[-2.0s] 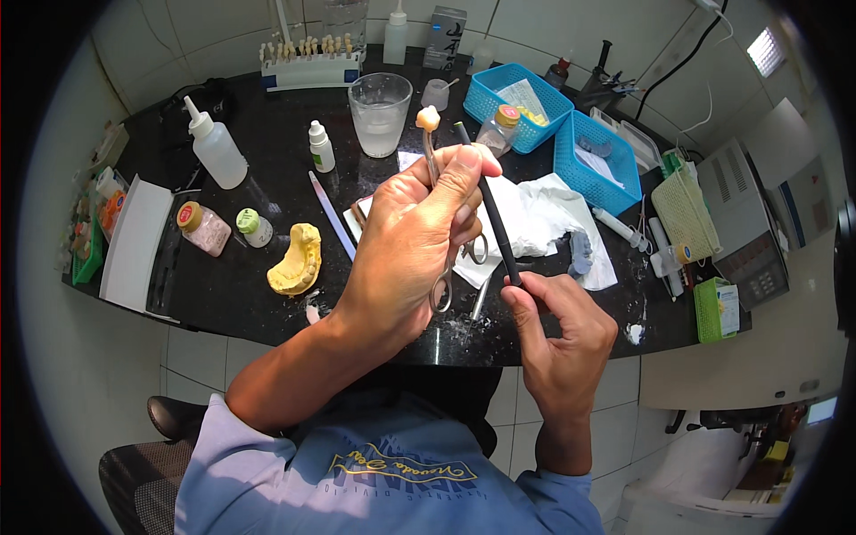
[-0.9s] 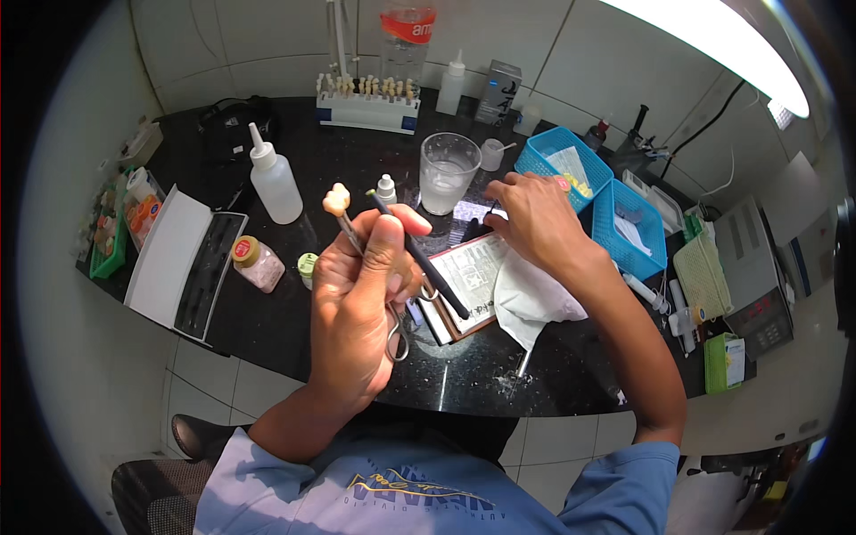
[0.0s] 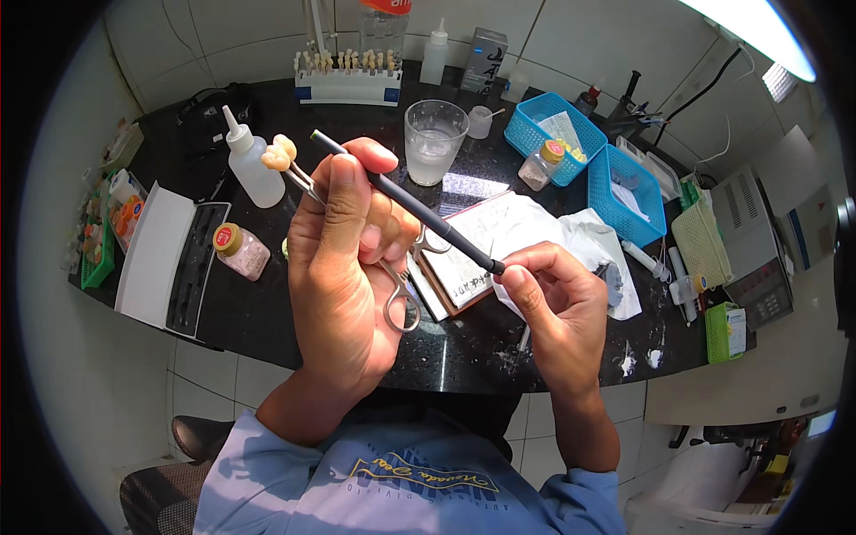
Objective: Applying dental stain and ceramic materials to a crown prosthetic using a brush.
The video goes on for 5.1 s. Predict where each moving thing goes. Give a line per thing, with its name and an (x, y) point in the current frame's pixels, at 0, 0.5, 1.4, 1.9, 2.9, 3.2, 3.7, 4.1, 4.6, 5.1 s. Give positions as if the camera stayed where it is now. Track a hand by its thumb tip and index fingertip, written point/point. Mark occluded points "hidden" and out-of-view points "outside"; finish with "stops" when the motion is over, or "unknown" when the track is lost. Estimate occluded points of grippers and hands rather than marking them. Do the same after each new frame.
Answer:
metal forceps clamping a dental crown: (305, 183) (310, 194) (573, 263) (608, 231) (615, 280) (595, 304) (562, 313) (563, 309) (547, 344) (512, 387)
black-handled brush: (415, 207) (419, 235) (745, 380) (734, 235) (675, 212) (716, 196) (753, 216) (769, 230) (756, 236) (667, 244)
white handwritten paper slip: hidden hidden hidden hidden (689, 259) (705, 227) (719, 222) (736, 221) (724, 233) (728, 265)
left hand: (327, 159)/(384, 158) (335, 166)/(366, 176) (580, 270)/(556, 285) (601, 257)/(607, 245) (619, 286)/(609, 291) (603, 312)/(589, 312) (573, 317)/(557, 319) (571, 326)/(562, 318) (562, 356)/(541, 345) (504, 408)/(509, 380)
right hand: (506, 272)/(501, 273) (479, 293)/(473, 289) (761, 354)/(737, 330) (729, 246)/(733, 246) (680, 232)/(680, 226) (713, 221)/(714, 212) (740, 217)/(740, 218) (757, 227)/(750, 234) (747, 235)/(746, 242) (643, 245)/(649, 226)

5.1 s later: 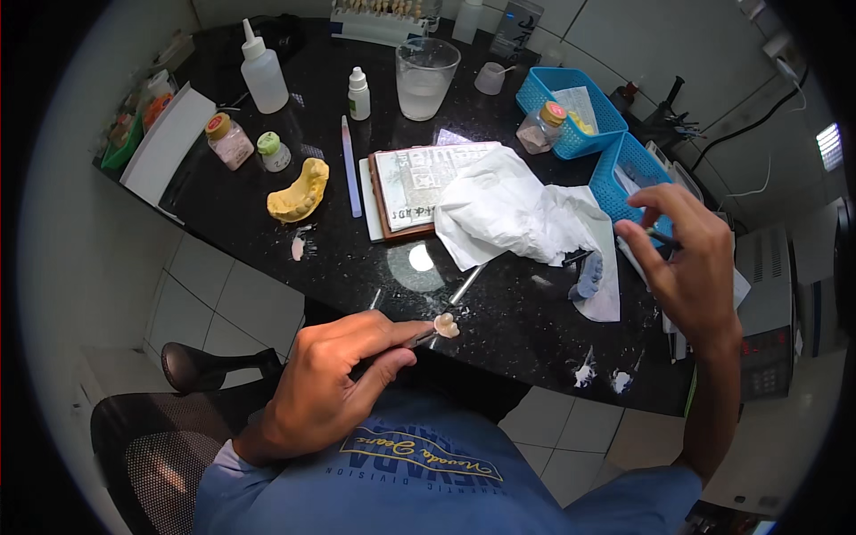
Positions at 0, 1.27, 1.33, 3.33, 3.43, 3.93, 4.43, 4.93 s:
metal forceps clamping a dental crown: (425, 336) (374, 318) (375, 317) (382, 334) (384, 333) (376, 335) (362, 334) (362, 339)
black-handled brush: (661, 237) (466, 174) (467, 172) (751, 303) (717, 303) (562, 235) (583, 206) (581, 208)
brown-covered notebook: (419, 187) (433, 186) (431, 185) (631, 186) stops
left hand: (409, 357)/(424, 327) (362, 331)/(366, 307) (361, 331)/(365, 307) (378, 347)/(385, 333) (379, 347)/(389, 333) (365, 347)/(371, 332) (359, 349)/(354, 327) (358, 354)/(352, 327)
right hand: (630, 229)/(644, 210) (471, 231)/(437, 141) (470, 230)/(437, 139) (815, 405)/(763, 311) (757, 378)/(731, 264) (531, 227)/(541, 201) (543, 202)/(545, 200) (539, 204)/(541, 202)

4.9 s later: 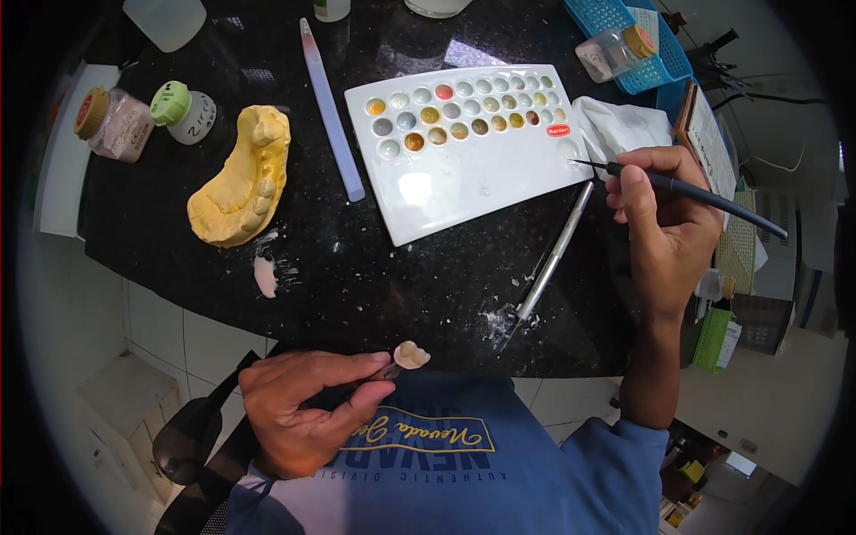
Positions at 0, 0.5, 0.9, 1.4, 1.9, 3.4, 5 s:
metal forceps clamping a dental crown: (392, 368) (408, 364) (411, 360) (411, 361) (409, 361) (394, 370) (408, 366)
black-handled brush: (682, 189) (723, 316) (572, 412) (558, 410) (557, 407) (673, 203) (562, 407)
right hand: (627, 168)/(624, 160) (716, 320)/(710, 269) (527, 398)/(544, 383) (501, 392)/(520, 378) (501, 390)/(522, 374) (624, 183)/(628, 168) (499, 388)/(518, 378)

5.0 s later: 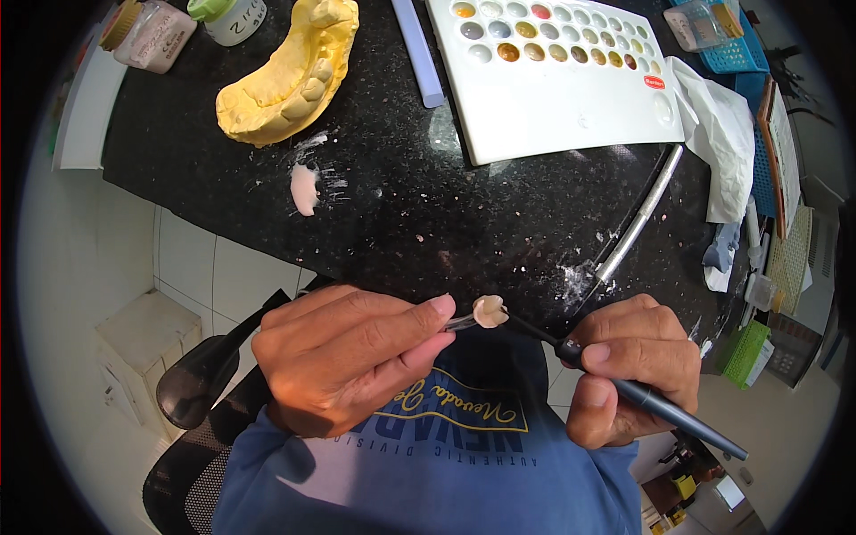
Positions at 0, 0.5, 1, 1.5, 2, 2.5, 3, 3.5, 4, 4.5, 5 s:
metal forceps clamping a dental crown: (463, 321) (461, 320) (457, 319) (457, 320) (447, 316) (446, 313) (449, 308) (458, 308) (453, 325) (454, 338) (452, 338)
black-handled brush: (637, 393) (640, 398) (639, 403) (641, 404) (676, 372) (638, 384) (618, 383) (628, 381) (805, 213) (767, 192) (761, 191)
left hand: (438, 335)/(447, 299) (440, 332)/(442, 299) (440, 329)/(440, 292) (440, 332)/(439, 294) (438, 337)/(432, 300) (454, 351)/(452, 328) (466, 337)/(445, 319) (467, 337)/(457, 316) (454, 344)/(450, 313) (446, 350)/(450, 316) (444, 347)/(444, 315)
right hand: (569, 360)/(595, 352) (565, 372)/(594, 360) (562, 373)/(590, 363) (570, 376)/(596, 365) (637, 366)/(662, 336) (600, 379)/(642, 349) (581, 358)/(610, 347) (601, 357)/(642, 330) (779, 173)/(779, 162) (723, 151)/(722, 148) (716, 151)/(717, 148)

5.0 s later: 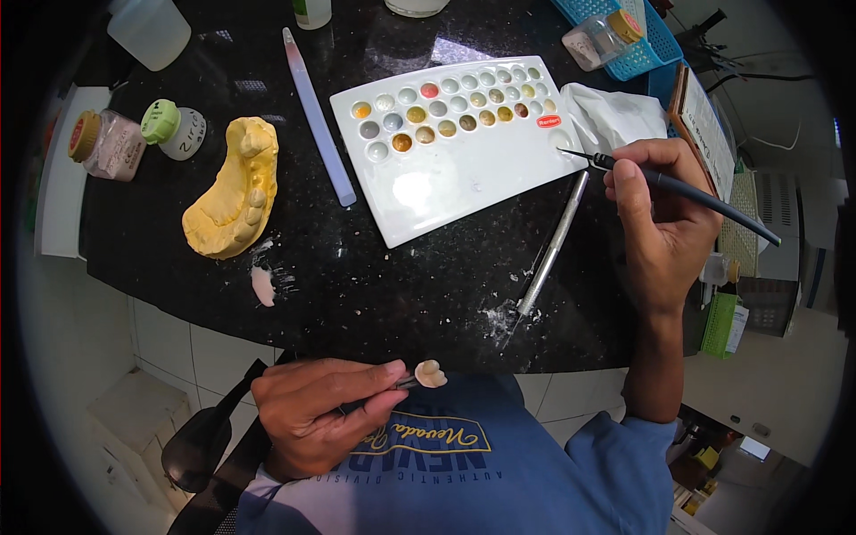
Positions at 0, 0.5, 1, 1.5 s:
metal forceps clamping a dental crown: (408, 383) (421, 370) stops
black-handled brush: (675, 186) (666, 357) (576, 414) (580, 406)
right hand: (623, 164)/(623, 159) (647, 360)/(658, 315) (535, 402)/(556, 386) (539, 396)/(559, 381)

